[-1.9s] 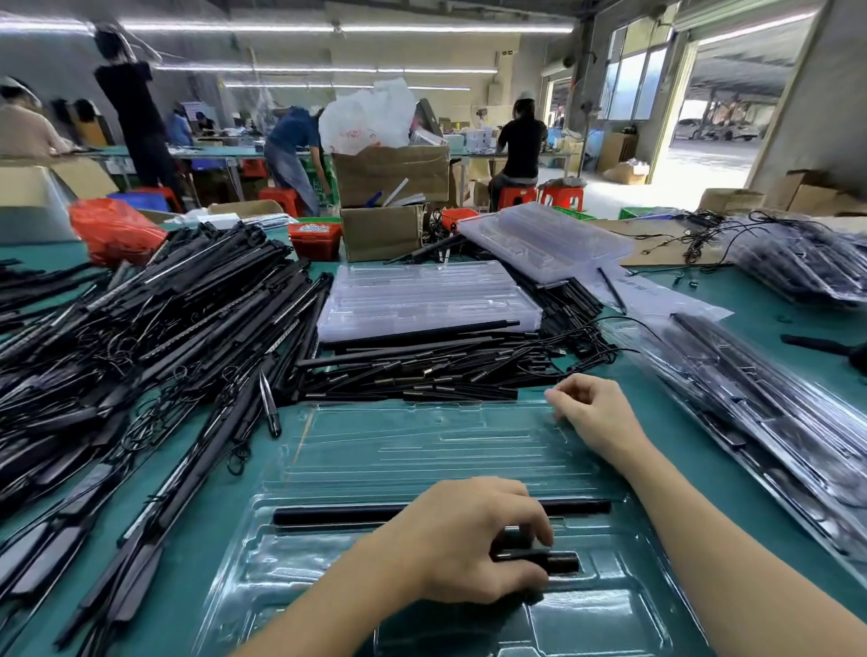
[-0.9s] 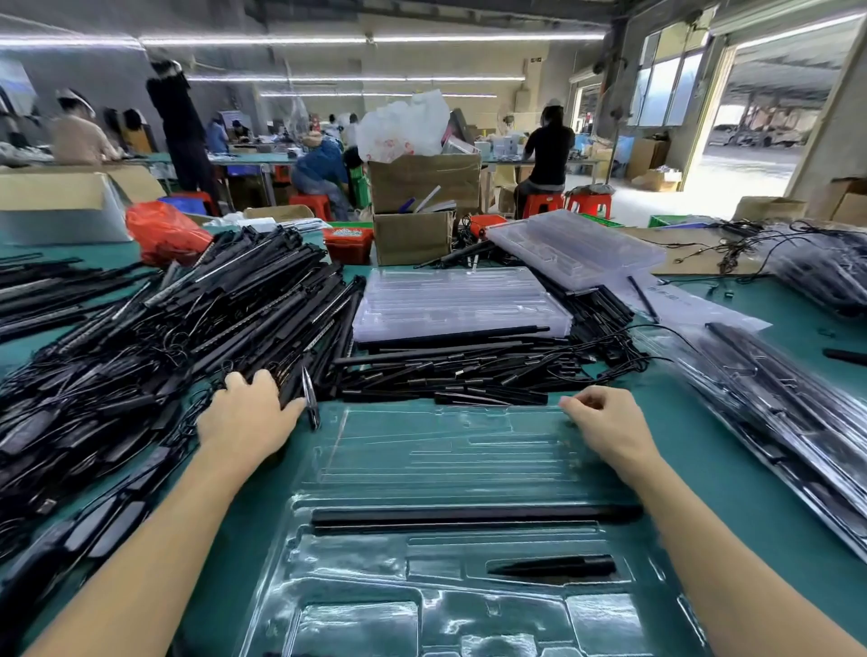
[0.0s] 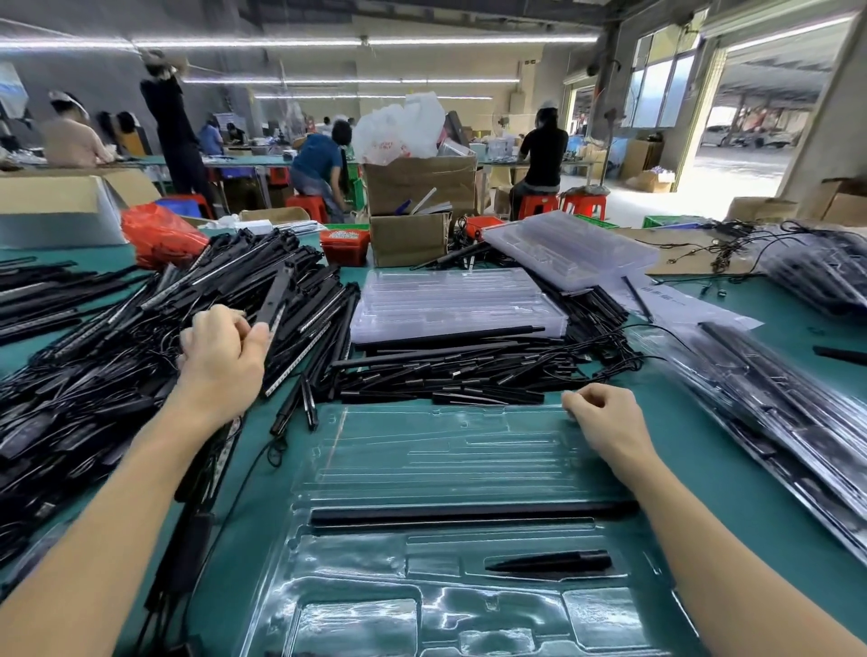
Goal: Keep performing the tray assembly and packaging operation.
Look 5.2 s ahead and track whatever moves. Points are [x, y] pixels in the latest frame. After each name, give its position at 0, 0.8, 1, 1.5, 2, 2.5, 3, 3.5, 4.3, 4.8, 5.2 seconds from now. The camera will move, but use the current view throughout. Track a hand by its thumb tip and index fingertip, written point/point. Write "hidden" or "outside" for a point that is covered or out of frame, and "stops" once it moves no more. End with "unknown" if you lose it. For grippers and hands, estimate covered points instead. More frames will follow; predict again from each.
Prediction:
black folding LED lamp with cable and controller: [237, 400] [320, 382] [351, 392] [370, 406] [412, 461] [412, 455] [419, 430] [451, 432] [482, 426] stops
clear plastic clamshell tray: [470, 530] [470, 530] [470, 530] [470, 530] [470, 530] [470, 530] [470, 530] [470, 530] [470, 530] [491, 517] [485, 502]
left hand: [259, 322]/[246, 343] [354, 320]/[347, 323] [386, 345]/[381, 351] [293, 490]/[320, 468] [291, 412]/[264, 473] [270, 431]/[284, 427] [311, 365]/[317, 390] [331, 564]/[282, 576] [403, 384]/[380, 418] [428, 451]/[417, 411] [427, 415]/[416, 409]
right hand: [564, 394]/[566, 416] [410, 336]/[407, 352] [376, 325]/[358, 357] [395, 328]/[410, 357] [408, 328]/[408, 360] [385, 310]/[325, 369] [388, 245]/[357, 295] [470, 294]/[447, 316] [468, 296]/[457, 324] [460, 299]/[449, 331] [455, 290]/[442, 322]

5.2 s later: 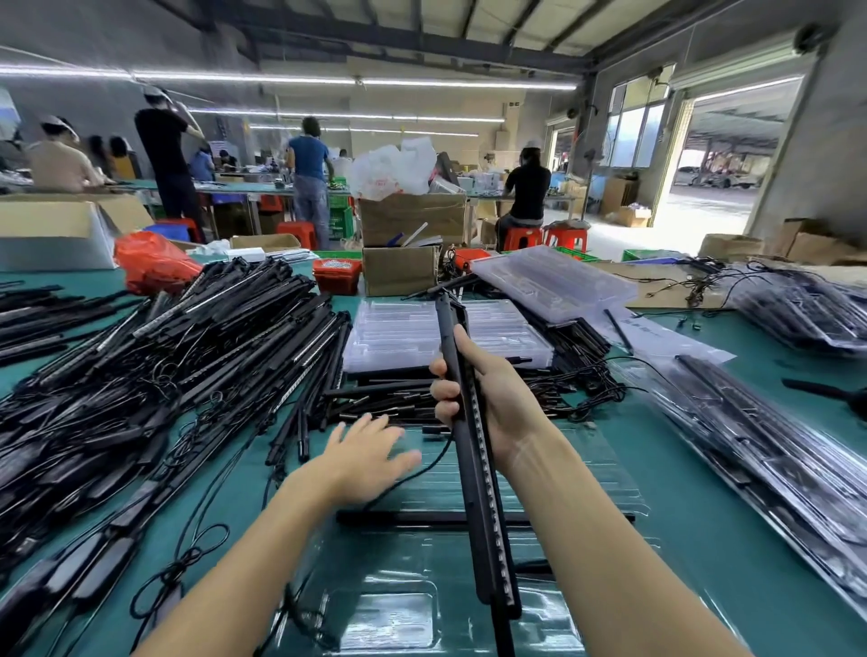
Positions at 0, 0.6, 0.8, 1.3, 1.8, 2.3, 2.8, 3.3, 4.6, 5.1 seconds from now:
black folding LED lamp with cable and controller: [475, 461] [465, 414] [439, 416] [412, 379] [385, 386] [342, 438] [409, 432] [330, 507] [442, 441] [432, 469]
left hand: [419, 446]/[408, 439] [408, 229]/[405, 284] [436, 222]/[428, 277] [323, 209]/[362, 232] [264, 273]/[304, 277] [255, 271]/[257, 310] [272, 345]/[307, 348] [353, 360]/[371, 381] [311, 386]/[336, 390] [295, 412]/[314, 414]
right hand: [449, 326]/[437, 356] [417, 291]/[422, 312] [410, 309]/[398, 329] [371, 501]/[365, 513] [366, 618]/[346, 637] [470, 408]/[490, 420] [492, 299]/[455, 296] [481, 311]/[442, 320] [633, 219]/[583, 258] unknown

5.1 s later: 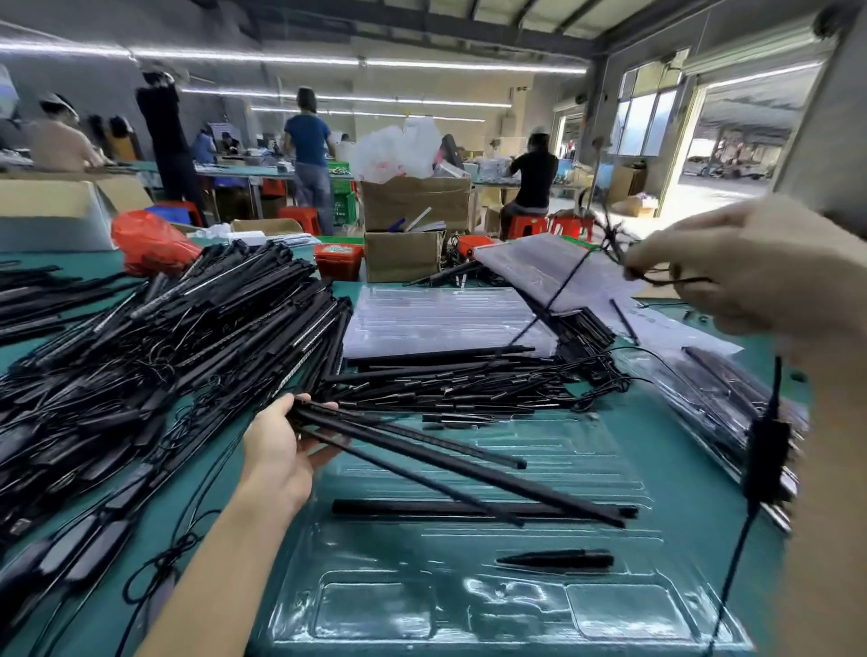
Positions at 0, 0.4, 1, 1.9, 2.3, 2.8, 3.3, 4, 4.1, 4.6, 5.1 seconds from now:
black folding LED lamp with cable and controller: [433, 458] [463, 460] [472, 509] [496, 536] [500, 535] [498, 536] [490, 535] [477, 535] stops
left hand: [294, 397]/[313, 400] [332, 413]/[349, 411] [340, 447]/[342, 460] [401, 545]/[396, 507] [410, 556]/[395, 547] [400, 546]/[384, 544] [400, 545]/[395, 551] [387, 541]/[387, 546] [389, 546]/[388, 553] [406, 543]/[410, 510] [408, 519]/[418, 509]

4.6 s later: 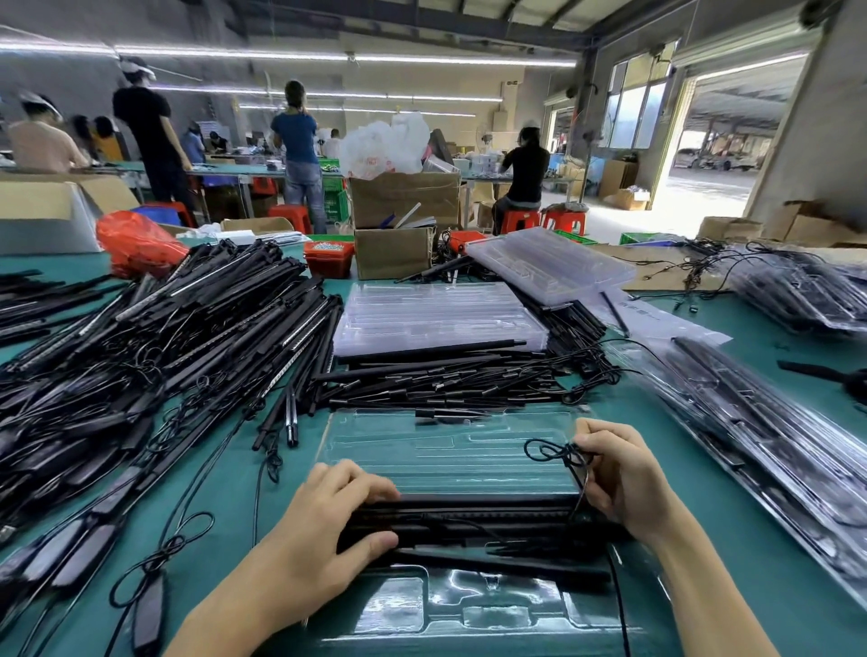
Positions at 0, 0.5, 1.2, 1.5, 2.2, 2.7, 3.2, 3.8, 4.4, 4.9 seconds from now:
black folding LED lamp with cable and controller: [467, 531] [469, 531] [490, 530] [494, 532] [455, 518] [461, 527] [457, 528] [457, 530] [459, 531] [483, 530]
left hand: [397, 537]/[401, 505] [399, 514]/[409, 503] [477, 537]/[470, 556] [489, 578]/[483, 533] [508, 570]/[537, 541] [453, 382]/[485, 413] [463, 419]/[444, 399] [403, 305]/[396, 281] [426, 408]/[415, 423] [516, 578]/[506, 549]
right hand: [571, 441]/[594, 462] [586, 432]/[605, 448] [563, 381]/[570, 407] [551, 338]/[567, 370] [541, 290]/[543, 302] [571, 316]/[537, 323] [623, 329]/[559, 352] [591, 317]/[549, 341] [559, 347]/[557, 353] [545, 379]/[544, 365]

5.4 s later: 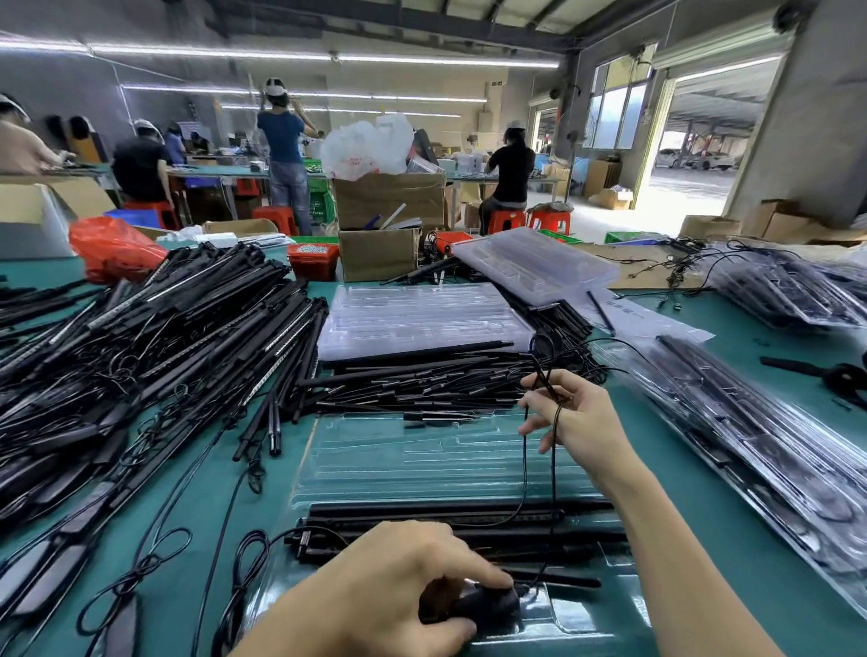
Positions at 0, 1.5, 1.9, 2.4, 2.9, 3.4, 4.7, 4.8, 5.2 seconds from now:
black folding LED lamp with cable and controller: [461, 536] [457, 521] [448, 521] [452, 524] [450, 520] [443, 516] [451, 519] stops
left hand: [487, 619]/[527, 569] [487, 390]/[491, 409] [493, 395]/[473, 394] [517, 436]/[517, 438] [515, 597]/[503, 562] [496, 590]/[500, 567] [432, 487]/[433, 434] stops
right hand: [526, 397]/[523, 389] [525, 402]/[505, 391] [474, 430]/[465, 403] [603, 359]/[574, 381] [560, 365]/[547, 388] [607, 360]/[570, 360] [593, 406]/[577, 425] [591, 419]/[574, 431] [629, 420]/[607, 414]

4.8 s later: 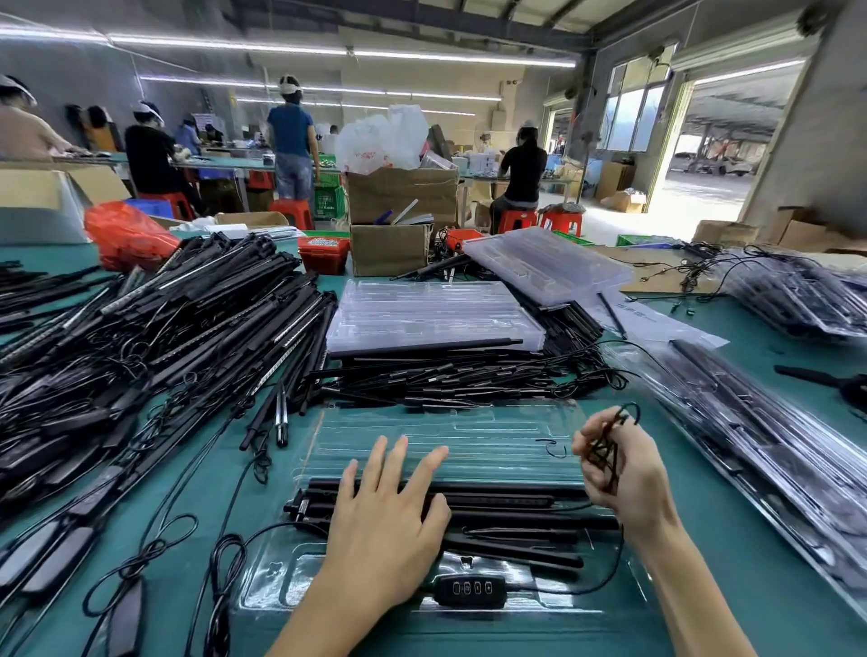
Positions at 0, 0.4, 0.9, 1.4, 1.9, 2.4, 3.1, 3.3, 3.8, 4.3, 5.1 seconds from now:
black folding LED lamp with cable and controller: [458, 519] [459, 519] [423, 516] [436, 515] [438, 513] [460, 516] [457, 516] [465, 520] [466, 522] [465, 521] [459, 523]
left hand: [439, 485]/[441, 429] [438, 485]/[436, 430] [580, 537]/[536, 435] [592, 539]/[575, 526] [596, 516]/[583, 516] [486, 521]/[496, 476] [479, 576]/[497, 574] [487, 575]/[499, 571] [476, 560]/[479, 485] [475, 563]/[476, 489] [473, 560]/[471, 498]
right hand: [603, 421]/[585, 433] [642, 424]/[619, 417] [606, 391]/[594, 406] [575, 420]/[575, 389] [595, 412]/[557, 396] [595, 410]/[570, 403] [600, 423]/[581, 415] [598, 423]/[580, 416] [600, 426]/[581, 417] [626, 461]/[587, 499] [572, 522]/[582, 511]

